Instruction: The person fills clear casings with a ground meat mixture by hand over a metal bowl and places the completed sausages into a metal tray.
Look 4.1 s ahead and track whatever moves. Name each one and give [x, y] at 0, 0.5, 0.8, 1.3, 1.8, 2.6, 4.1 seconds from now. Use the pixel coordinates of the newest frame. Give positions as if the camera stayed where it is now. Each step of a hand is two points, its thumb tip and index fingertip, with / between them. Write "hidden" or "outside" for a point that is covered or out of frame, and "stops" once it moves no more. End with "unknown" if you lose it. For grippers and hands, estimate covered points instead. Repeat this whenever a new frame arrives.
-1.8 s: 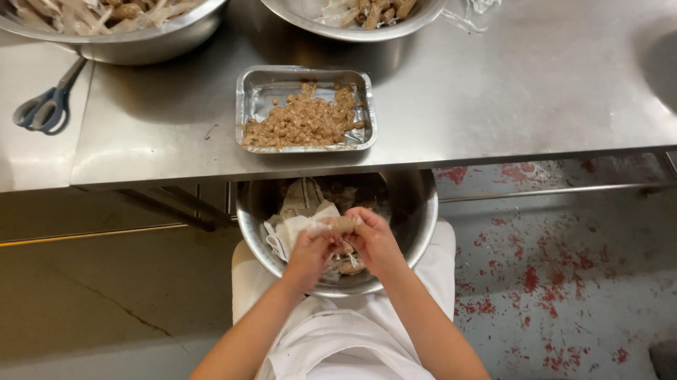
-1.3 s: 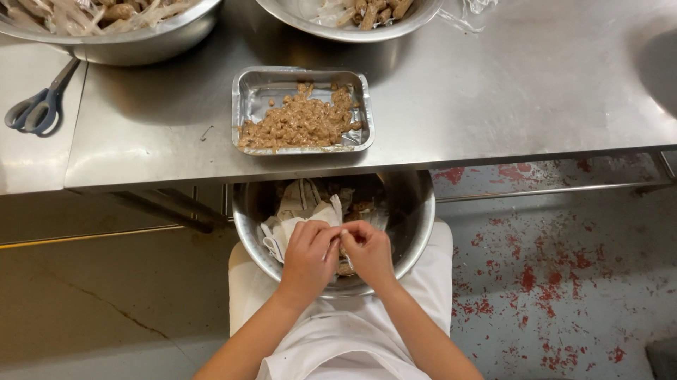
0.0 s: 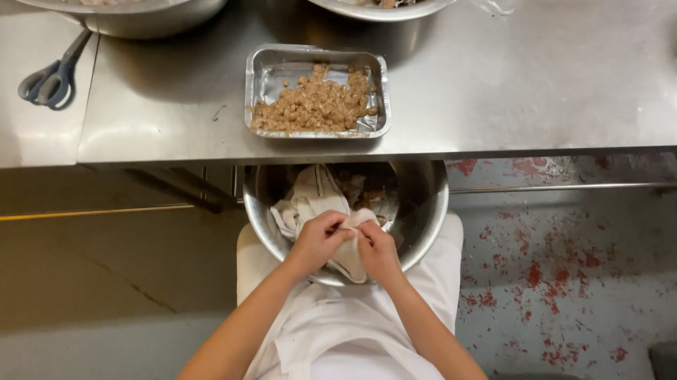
white cloth with a dark stripe: [330, 220] [313, 196] [291, 198] stops
small sausage in clear casing: [353, 232] [334, 213] [266, 154] hidden hidden hidden hidden
small sausage in clear casing: hidden hidden hidden [351, 222] [357, 241] [369, 246] [358, 244]
left hand: [354, 233]/[351, 224] [336, 210]/[308, 168] [286, 149]/[295, 126] [354, 240]/[355, 238] [342, 193]/[350, 210] [368, 242]/[360, 243] [355, 241]/[358, 239]
right hand: [359, 234]/[354, 232] [344, 201]/[333, 194] [347, 218]/[350, 215] [353, 221]/[356, 214] [361, 232]/[353, 239] [371, 244]/[369, 251] [358, 241]/[356, 237]

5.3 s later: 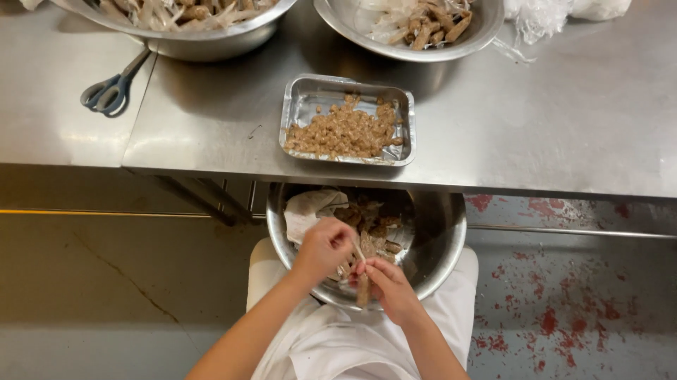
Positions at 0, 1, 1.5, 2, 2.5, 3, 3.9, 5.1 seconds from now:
white cloth with a dark stripe: [308, 211] [333, 227] [334, 222] [317, 220] stops
small sausage in clear casing: [364, 285] [353, 245] [349, 257] [345, 230] hidden hidden hidden hidden
small sausage in clear casing: hidden hidden hidden hidden [366, 234] [374, 276] [389, 271] [373, 264]
left hand: [349, 239]/[352, 238] [348, 235]/[354, 233] [347, 237]/[352, 248] [336, 242]/[346, 225] [368, 230]/[371, 230] [328, 193]/[338, 192] [384, 272]/[380, 267] [377, 248]/[379, 255]
right hand: [365, 266]/[355, 272] [354, 244]/[349, 253] [346, 259]/[340, 264] [368, 219]/[379, 223] [373, 228]/[362, 236] [373, 261]/[366, 271] [390, 269]/[391, 278] [368, 268]/[369, 263]

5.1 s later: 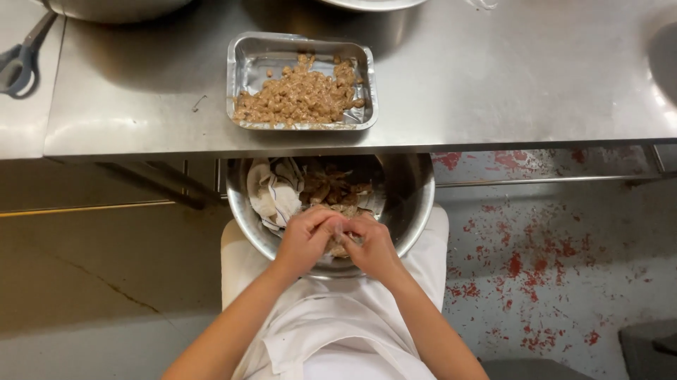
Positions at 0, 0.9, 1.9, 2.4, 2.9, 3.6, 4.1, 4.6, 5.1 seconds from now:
white cloth with a dark stripe: [273, 192] [273, 192] [288, 193] stops
small sausage in clear casing: [340, 234] [333, 246] [311, 222] hidden hidden hidden hidden hidden hidden
small sausage in clear casing: hidden hidden hidden hidden [351, 206] [347, 250] [350, 239] [374, 235] [402, 218]
left hand: [341, 217]/[344, 224] [324, 241]/[325, 244] [278, 179]/[288, 195] [277, 175]/[280, 167] [336, 212]/[344, 216] [300, 175]/[309, 184] [340, 232]/[355, 222] [367, 239]/[360, 235] [300, 170]/[304, 142]
right hand: [336, 239]/[337, 233] [332, 242]/[330, 240] [308, 221]/[303, 226] [327, 218]/[330, 207] [359, 218]/[356, 204] [345, 234]/[339, 242] [348, 231]/[344, 241] [373, 236]/[371, 249] [398, 214]/[397, 218]

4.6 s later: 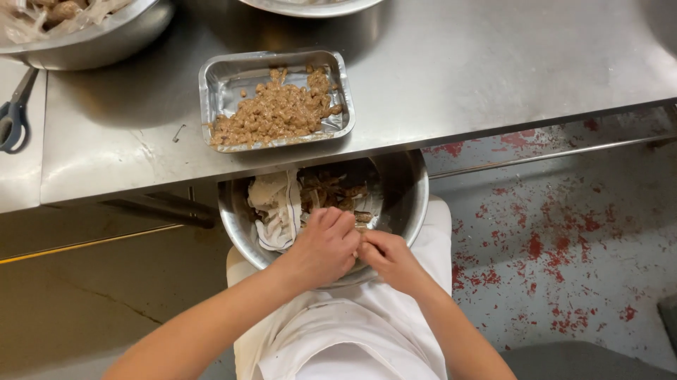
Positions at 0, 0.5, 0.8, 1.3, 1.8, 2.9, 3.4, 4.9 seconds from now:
white cloth with a dark stripe: [275, 207] [275, 207] [275, 207] [275, 207] [275, 207] [273, 197] [270, 228] [263, 220]
small sausage in clear casing: [361, 243] [387, 222] [338, 228] [330, 238] [334, 242] [335, 250] [290, 238] [168, 131]
left hand: [353, 248]/[346, 245] [277, 188]/[276, 159] [330, 229]/[341, 240] [321, 226]/[327, 237] [324, 241]/[324, 242] [294, 219]/[296, 213] [253, 187]/[255, 189] [165, 139]/[160, 131]
right hand: [361, 244]/[361, 257] [382, 219]/[382, 223] [337, 208]/[333, 212] [328, 239]/[327, 237] [332, 237]/[330, 232] [331, 232]/[327, 229] [288, 231]/[284, 237] [360, 221]/[351, 228]

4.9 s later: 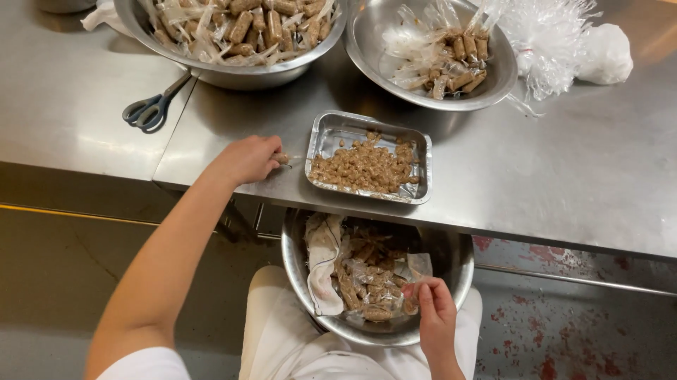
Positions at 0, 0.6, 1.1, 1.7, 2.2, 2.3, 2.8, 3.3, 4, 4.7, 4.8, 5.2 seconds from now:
white cloth with a dark stripe: [323, 264] [323, 264] [323, 264] [323, 264] [323, 264] [323, 264] [323, 264] [323, 264] [334, 285] [362, 271] [346, 263] [359, 264]
small sausage in clear casing: [411, 299] [388, 293] [389, 305] [434, 312] [393, 291] [386, 295] [380, 299] [374, 310] [381, 319] [378, 270] [379, 269] [311, 126]
small metal pin: [297, 158] [290, 171] stops
left hand: [275, 163]/[272, 156] [389, 232]/[394, 254] [353, 245]/[363, 239] [390, 266]/[392, 260] [376, 287]/[370, 254] [384, 293]/[386, 310] [384, 289]/[385, 279] [371, 309]/[369, 305] [351, 247]/[352, 242] [357, 237]/[351, 232] [378, 267]/[371, 242] [315, 177]/[295, 138]
right hand: [425, 287]/[414, 291] [394, 270]/[387, 276] [385, 296]/[375, 305] [436, 315]/[427, 324] [391, 287]/[387, 292] [376, 285]/[379, 284] [383, 296]/[382, 294] [373, 306]/[378, 299] [385, 296]/[378, 298] [377, 262]/[373, 260] [390, 262]/[381, 256] [376, 318]/[385, 324]

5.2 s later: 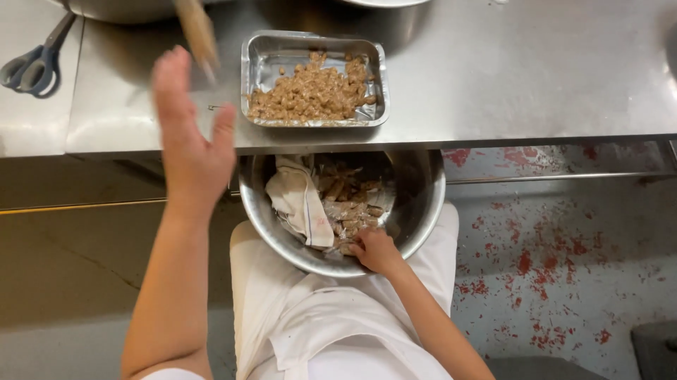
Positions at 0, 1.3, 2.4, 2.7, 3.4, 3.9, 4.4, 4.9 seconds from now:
small sausage in clear casing: [353, 242] [358, 224] [399, 218] [350, 215] [363, 227] [354, 232] [347, 240] [351, 247]
left hand: [228, 103]/[181, 53] [343, 230]/[358, 208] [253, 143]/[284, 106] [344, 200]/[358, 214] [345, 216]/[351, 228] [347, 225]/[351, 222] [346, 235]/[349, 234] [317, 210]/[316, 189]
right hand: [351, 246]/[361, 249] [354, 227]/[349, 232] [402, 212]/[387, 218] [353, 219]/[341, 218] [365, 212]/[360, 210] [355, 222]/[351, 219] [348, 236]/[348, 235] [348, 225]/[341, 227]

